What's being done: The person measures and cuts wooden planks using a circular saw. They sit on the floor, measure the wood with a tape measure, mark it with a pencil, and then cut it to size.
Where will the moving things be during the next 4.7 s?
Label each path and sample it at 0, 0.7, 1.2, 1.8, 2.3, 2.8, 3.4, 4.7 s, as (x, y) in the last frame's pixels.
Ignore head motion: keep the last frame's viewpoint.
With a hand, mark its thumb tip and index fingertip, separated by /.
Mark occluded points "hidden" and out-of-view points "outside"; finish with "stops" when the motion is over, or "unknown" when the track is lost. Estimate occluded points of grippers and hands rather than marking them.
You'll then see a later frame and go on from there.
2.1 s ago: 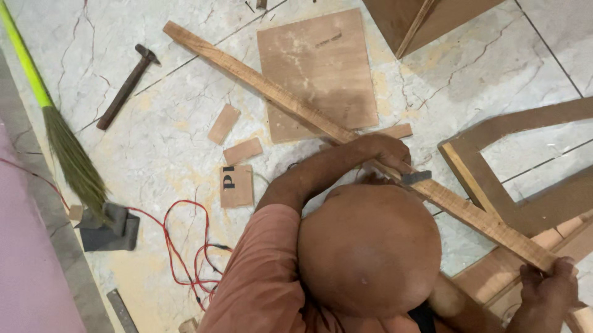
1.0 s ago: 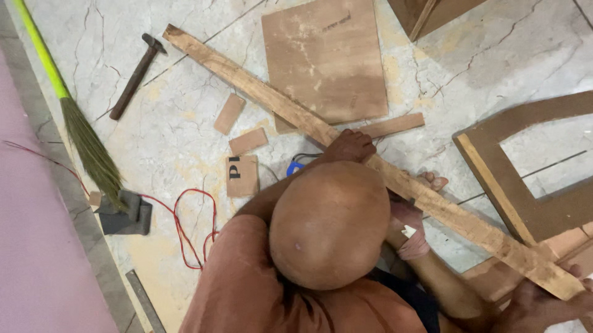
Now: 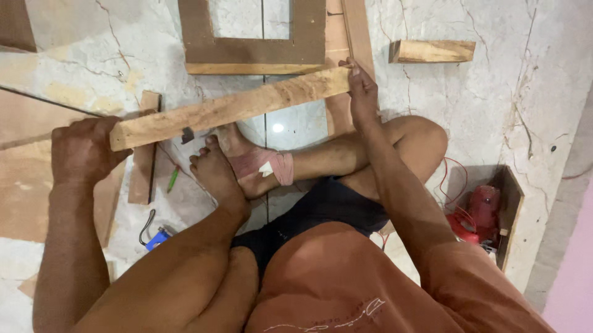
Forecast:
long wooden plank: (153, 127) (114, 128) (101, 125) (109, 124) (99, 126) (101, 129) (109, 120) (102, 114)
short wooden block: (433, 52) (433, 52) (424, 52) (345, 88) (341, 93) (341, 93) (321, 76) (274, 69)
left hand: (133, 142)/(117, 129) (112, 144)/(92, 118) (143, 130)/(124, 112) (140, 133)/(122, 113) (141, 129)/(123, 115) (137, 135)/(121, 120) (129, 128)/(111, 116) (138, 126)/(117, 104)
right hand: (355, 68)/(347, 59) (376, 56)/(379, 28) (396, 59)/(398, 33) (328, 123)/(310, 112) (302, 77)/(283, 42) outside (298, 99)/(334, 68) (267, 110)/(287, 81)

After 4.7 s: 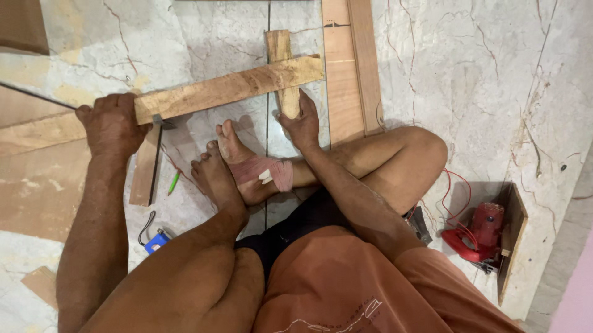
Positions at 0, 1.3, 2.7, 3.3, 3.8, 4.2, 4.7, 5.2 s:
long wooden plank: (116, 115) (123, 119) (123, 119) (123, 119) (123, 119) (126, 125) (126, 126) (123, 130)
short wooden block: (284, 74) (311, 115) stops
brown plywood frame with cutout: hidden outside (215, 22) (219, 49) (220, 42) (208, 38) (214, 48) (201, 51)
left hand: (149, 126)/(131, 104) (94, 108)/(97, 52) (218, 117)/(216, 68) (241, 114)/(226, 74) (236, 128)/(227, 81) (234, 117)/(224, 73) (235, 142)/(226, 95) (235, 135)/(233, 91)
right hand: (275, 114)/(296, 86) (313, 106)/(318, 83) (289, 97)/(293, 69) (290, 111)/(297, 67) (282, 120)/(297, 66) (288, 107)/(295, 71) (287, 100)/(295, 68) (294, 108)/(295, 72)

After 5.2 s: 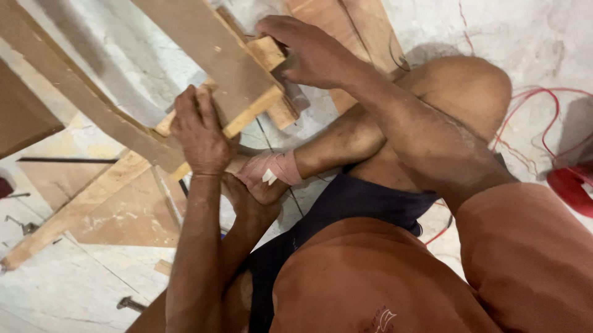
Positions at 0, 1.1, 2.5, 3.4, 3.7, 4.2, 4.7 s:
long wooden plank: (137, 162) (142, 153) (160, 125) stops
brown plywood frame with cutout: (139, 65) (164, 63) (208, 47) (177, 16) (169, 12) (175, 14) (180, 20)
red circular saw with plywood base: (574, 190) (574, 190) outside outside outside (411, 25) (390, 45)
left hand: (236, 124)/(201, 86) (247, 102)/(210, 55) (242, 94)/(213, 43) (252, 68)/(233, 8) (248, 68)/(238, 12) (249, 68)/(240, 12) (246, 72)/(240, 15)
right hand: (280, 71)/(260, 25) (290, 73)/(279, 6) outside/(580, 157) outside outside (479, 37)/outside (445, 68)/outside

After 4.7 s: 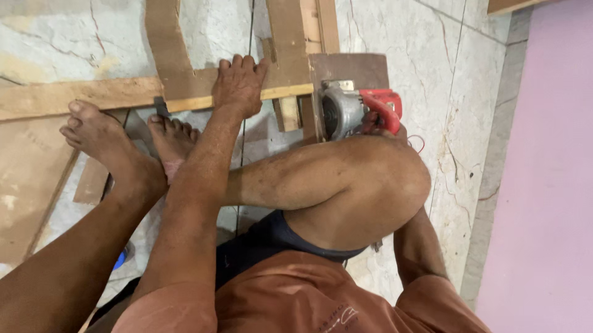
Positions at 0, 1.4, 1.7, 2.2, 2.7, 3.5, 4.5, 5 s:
brown plywood frame with cutout: (227, 37) (227, 55) (227, 58) (224, 58) (223, 57) (223, 58) (226, 56) (231, 45)
red circular saw with plywood base: (357, 109) (352, 88) (351, 85) (348, 77) (347, 68) (344, 58) (342, 42) (342, 21)
right hand: (371, 134)/(370, 103) (372, 112)/(367, 88) (371, 105)/(365, 90) (368, 99)/(361, 73) (366, 87)/(361, 78) (366, 74)/(359, 63) (366, 56)/(360, 50) (366, 34)/(361, 23)

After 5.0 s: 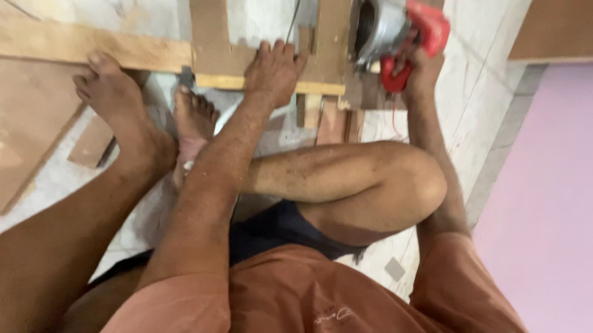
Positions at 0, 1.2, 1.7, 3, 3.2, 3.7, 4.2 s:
brown plywood frame with cutout: (271, 26) (259, 6) outside outside outside outside outside
red circular saw with plywood base: (397, 32) (412, 236) (398, 236) stops
left hand: (279, 80)/(301, 52) (266, 89)/(284, 42) (253, 92)/(268, 44) (248, 103)/(263, 48) (248, 102)/(260, 48) (247, 103)/(259, 52) (240, 105)/(257, 56)
right hand: (410, 51)/(408, 37) (392, 241)/(392, 236) (356, 246)/(353, 239) (301, 84)/(308, 73) (305, 85)/(309, 76) (306, 71)/(302, 93) (304, 79)/(300, 63)

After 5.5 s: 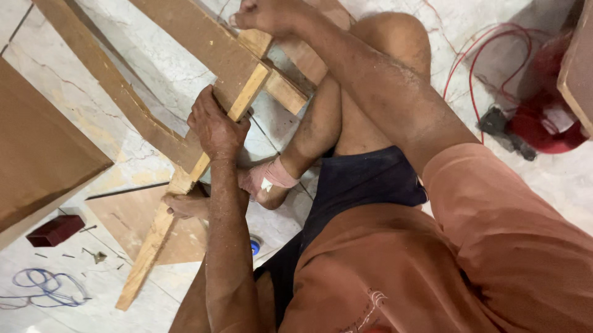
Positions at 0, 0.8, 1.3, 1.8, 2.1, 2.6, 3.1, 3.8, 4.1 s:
brown plywood frame with cutout: (153, 60) (139, 55) (135, 57) (137, 58) (144, 61) (134, 51) (167, 60) (169, 48) (165, 42)
red circular saw with plywood base: (559, 97) (559, 97) (559, 97) (559, 97) (559, 97) (559, 97) outside (321, 46) (253, 86)
left hand: (245, 116)/(209, 86) (245, 124)/(209, 93) (244, 118)/(208, 89) (246, 111)/(212, 82) (247, 107)/(211, 79) (249, 100)/(211, 67) (252, 90)/(220, 53) (252, 82)/(229, 47) (251, 76)/(225, 42)
right hand: (234, 23)/(242, 23) (200, 52)/(191, 25) (193, 46)/(177, 14) unknown

